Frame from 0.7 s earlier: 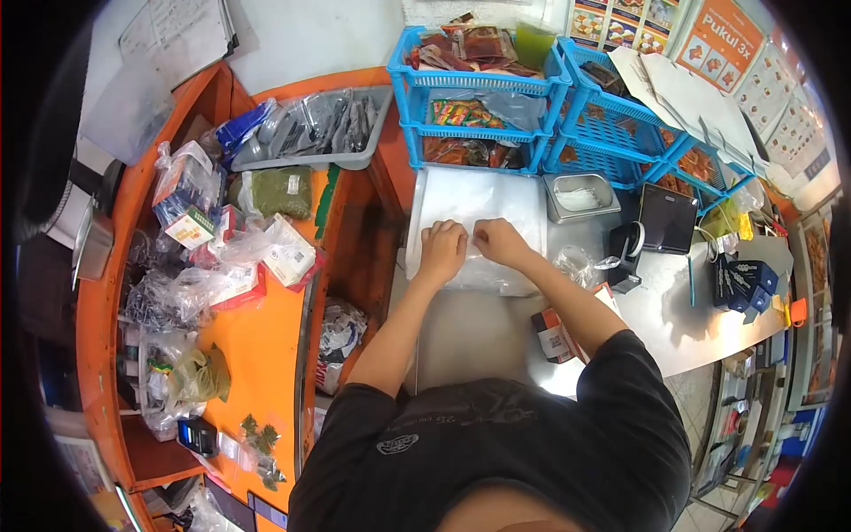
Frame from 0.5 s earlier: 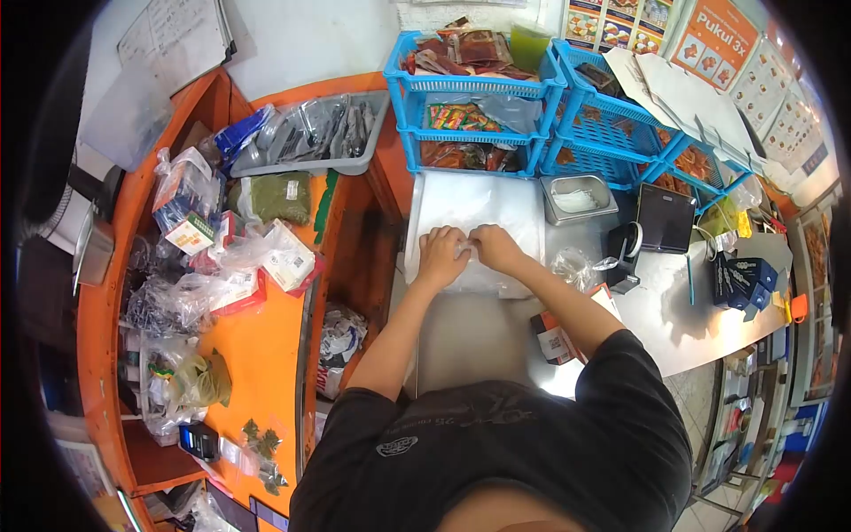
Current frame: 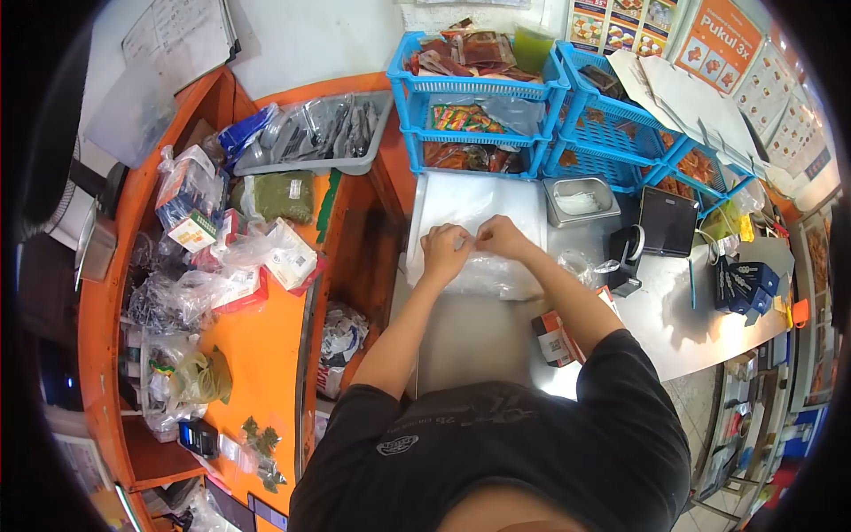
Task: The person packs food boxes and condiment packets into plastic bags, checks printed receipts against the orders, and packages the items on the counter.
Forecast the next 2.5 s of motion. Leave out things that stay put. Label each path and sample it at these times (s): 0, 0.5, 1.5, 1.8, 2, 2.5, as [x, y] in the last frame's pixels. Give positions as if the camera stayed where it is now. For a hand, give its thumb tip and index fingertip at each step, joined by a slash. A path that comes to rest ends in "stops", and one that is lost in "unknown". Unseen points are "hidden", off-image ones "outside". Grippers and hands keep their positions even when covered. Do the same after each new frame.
clear plastic bag: [475, 249] [478, 253] [451, 295] [453, 343] [442, 360] [469, 387]
left hand: [469, 244]/[465, 240] [473, 248]/[467, 226] [431, 322]/[443, 301] [419, 327]/[428, 316] [390, 326]/[397, 316] [471, 382]/[460, 383]
right hand: [479, 247]/[483, 244] [483, 217]/[481, 221] [465, 383]/[454, 331] [511, 351]/[490, 329] [498, 337]/[490, 352] [446, 369]/[455, 377]

